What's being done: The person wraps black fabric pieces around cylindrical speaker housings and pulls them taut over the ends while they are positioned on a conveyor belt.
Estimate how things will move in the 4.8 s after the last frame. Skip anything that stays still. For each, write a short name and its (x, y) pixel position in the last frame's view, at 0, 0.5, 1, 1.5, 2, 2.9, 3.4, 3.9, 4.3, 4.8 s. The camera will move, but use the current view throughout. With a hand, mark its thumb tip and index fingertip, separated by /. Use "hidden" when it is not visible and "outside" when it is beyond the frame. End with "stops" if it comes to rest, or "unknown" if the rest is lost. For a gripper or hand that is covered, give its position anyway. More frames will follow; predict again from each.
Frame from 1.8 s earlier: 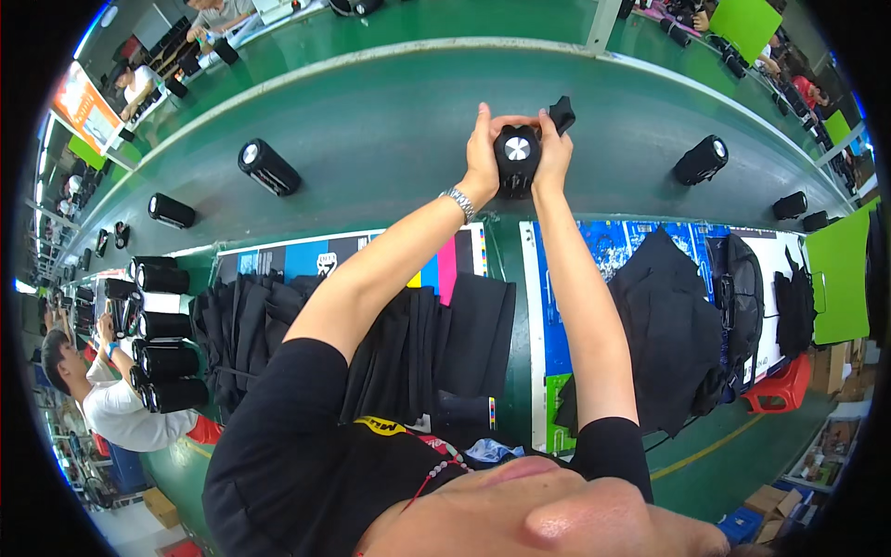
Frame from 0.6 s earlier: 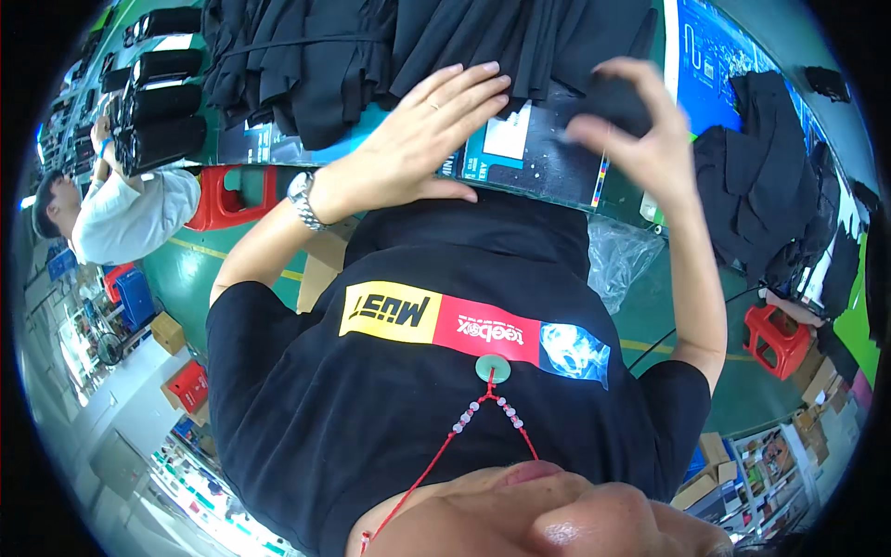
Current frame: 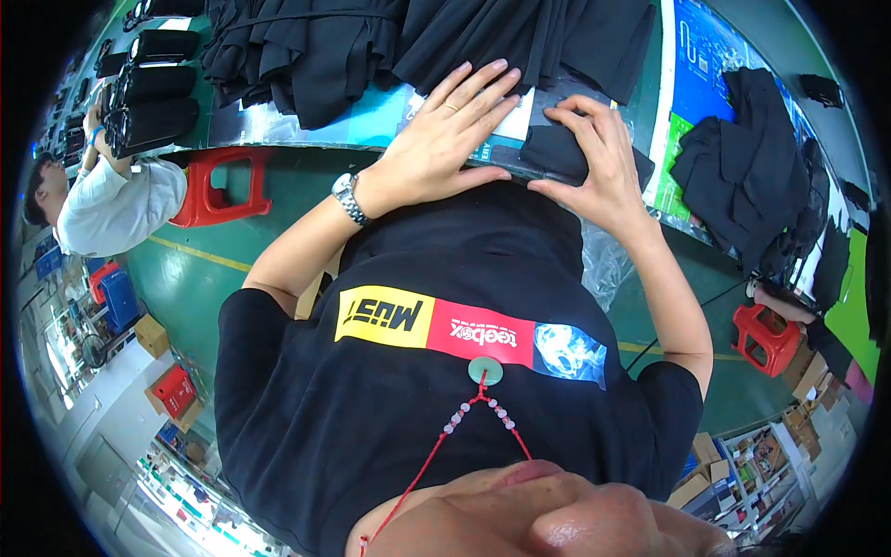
black fabric sleeve: (568, 153) (570, 158) (620, 101) outside outside outside outside outside outside outside
left hand: (500, 172)/(524, 97) (503, 166)/(528, 100) (521, 148)/(530, 87) outside outside outside unknown
right hand: (549, 183)/(558, 115) (553, 180)/(556, 119) (662, 51)/(598, 36) outside outside outside unknown

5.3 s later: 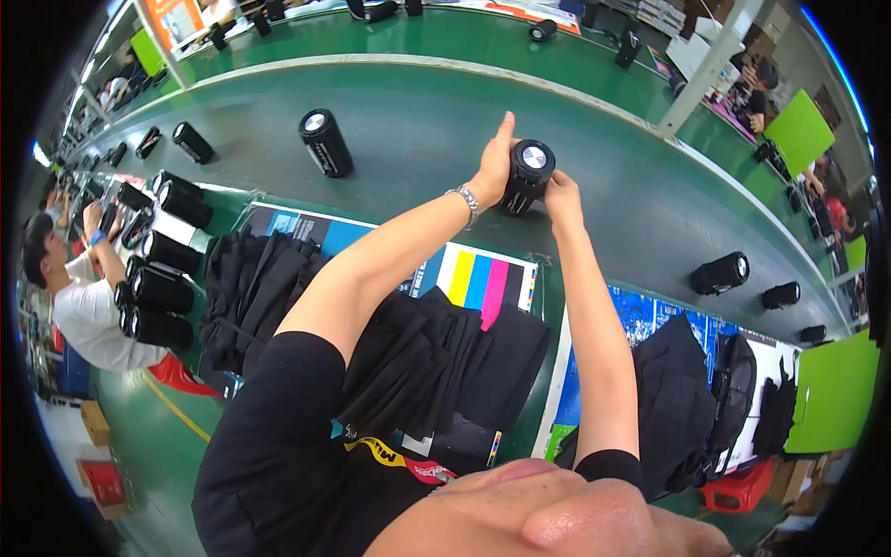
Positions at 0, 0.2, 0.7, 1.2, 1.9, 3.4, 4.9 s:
black cylindrical speaker: (526, 177) (506, 155) (539, 185) (572, 191) (607, 210) (638, 253) (638, 253)
black fabric sleeve: (525, 184) (524, 161) (535, 186) (569, 184) (610, 205) (636, 255) (636, 255)
left hand: (511, 113)/(539, 147) (465, 101)/(520, 113) (548, 128)/(544, 124) (558, 140)/(545, 137) (590, 164)/(582, 156) (557, 185)/(553, 181) (478, 272)/(489, 273)
right hand: (549, 171)/(542, 175) (553, 164)/(521, 170) (527, 157)/(564, 152) (539, 165)/(559, 166) (558, 167)/(568, 172) (648, 227)/(634, 232) (492, 313)/(485, 300)

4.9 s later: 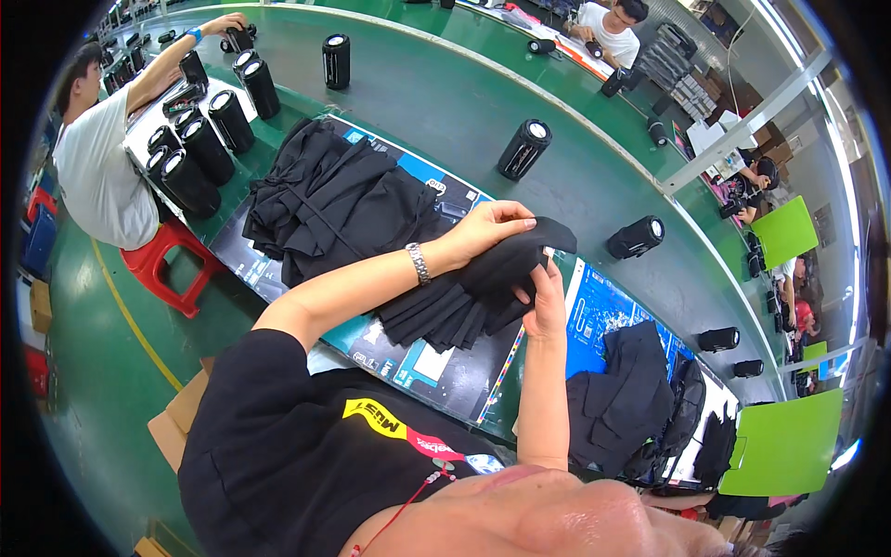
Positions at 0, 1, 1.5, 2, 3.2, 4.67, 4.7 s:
black cylindrical speaker: (523, 149) (523, 149) (523, 149) (575, 180) (620, 170) (632, 226) (632, 226)
black fabric sleeve: (512, 260) (560, 147) (566, 158) (564, 191) (608, 168) (631, 224) (631, 224)
black fabric sleeve: hidden (565, 208) (571, 226) (579, 251) (552, 215) (605, 239) (589, 217)
left hand: (531, 219)/(535, 225) (537, 130)/(534, 131) (545, 140)/(541, 153) (542, 166)/(539, 172) (559, 151)/(552, 149) (599, 141)/(604, 157) (585, 135)/(595, 155)
right hand: (530, 255)/(526, 245) (577, 148)/(582, 149) (569, 174)/(565, 183) (567, 195)/(572, 194) (586, 167)/(580, 170) (616, 191)/(608, 195) (611, 176)/(600, 179)

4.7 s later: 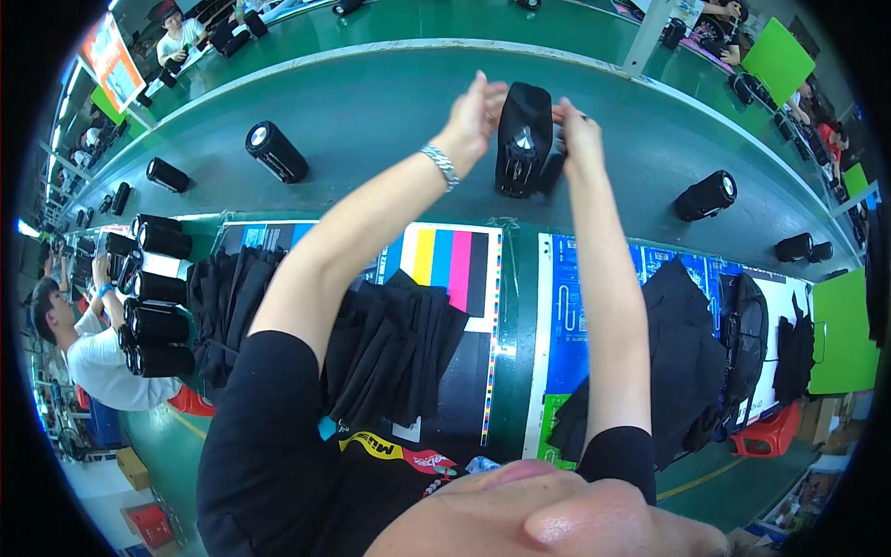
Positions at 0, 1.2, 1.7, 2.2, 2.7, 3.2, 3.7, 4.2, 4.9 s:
black cylindrical speaker: (276, 152) (276, 152) (276, 152) (276, 152) (276, 152) (276, 152) (276, 152) (370, 147) (414, 140)
black fabric sleeve: (553, 167) (504, 207) (360, 225) (367, 223) (363, 122) (373, 117) (401, 127) (424, 130) (443, 145)
left hand: (490, 75)/(519, 90) (456, 192)/(464, 185) (321, 211)/(331, 202) (314, 222)/(333, 222) (322, 115)/(323, 118) (337, 110)/(345, 118) (365, 126)/(371, 131) (406, 115)/(413, 120) (418, 134)/(422, 137)
right hand: (556, 103)/(546, 114) (570, 129)/(511, 150) (356, 250)/(344, 233) (359, 176)/(345, 173) (376, 102)/(370, 90) (387, 95)/(380, 93) (414, 114)/(405, 113) (436, 117)/(430, 117) (464, 146)/(460, 141)

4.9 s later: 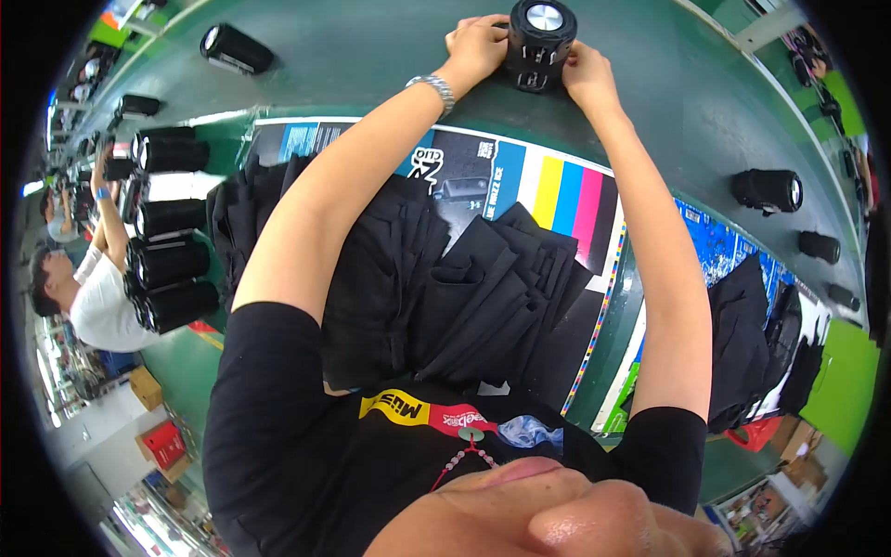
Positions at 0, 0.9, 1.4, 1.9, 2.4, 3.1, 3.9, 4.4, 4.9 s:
black cylindrical speaker: (537, 46) (616, 78) (613, 76) (619, 86) (656, 102) (716, 188) stops
black fabric sleeve: (537, 53) (582, 56) (597, 65) (630, 60) (657, 102) (714, 191) stops
black fabric sleeve: hidden hidden hidden hidden hidden hidden (582, 275) (635, 323) (648, 304)
left hand: (516, 36)/(517, 39) outside (632, 33)/(602, 27) outside (620, 23)/(650, 56) (591, 22)/(583, 26) (482, 223)/(502, 178) (491, 228)/(505, 185) (538, 325)/(545, 288)
right hand: (571, 61)/(565, 54) (572, 78)/(610, 47) (589, 87)/(613, 64) (713, 71)/(665, 46) (674, 42)/(632, 40) (716, 132)/(692, 131) (605, 267)/(609, 255) (681, 291)/(660, 288) (688, 281)/(682, 256)

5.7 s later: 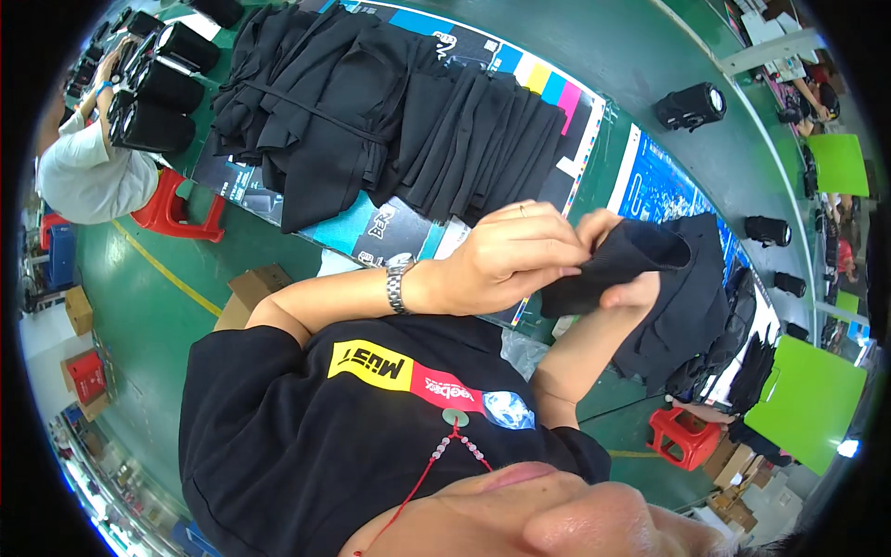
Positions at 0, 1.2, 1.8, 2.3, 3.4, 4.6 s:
black cylindrical speaker: outside outside outside outside outside (585, 1)
black fabric sleeve: (620, 265) (660, 277) (578, 255) (576, 148) outside (566, 21)
black fabric sleeve: hidden hidden hidden (580, 211) (579, 25) (581, 76)
left hand: (562, 263)/(576, 252) (572, 302)/(602, 287) (556, 218)/(585, 182) (514, 118)/(524, 110) outside outside
right hand: (609, 314)/(588, 249) (717, 243)/(712, 233) (568, 211)/(563, 197) (617, 119)/(607, 104) outside (586, 35)/(590, 36)

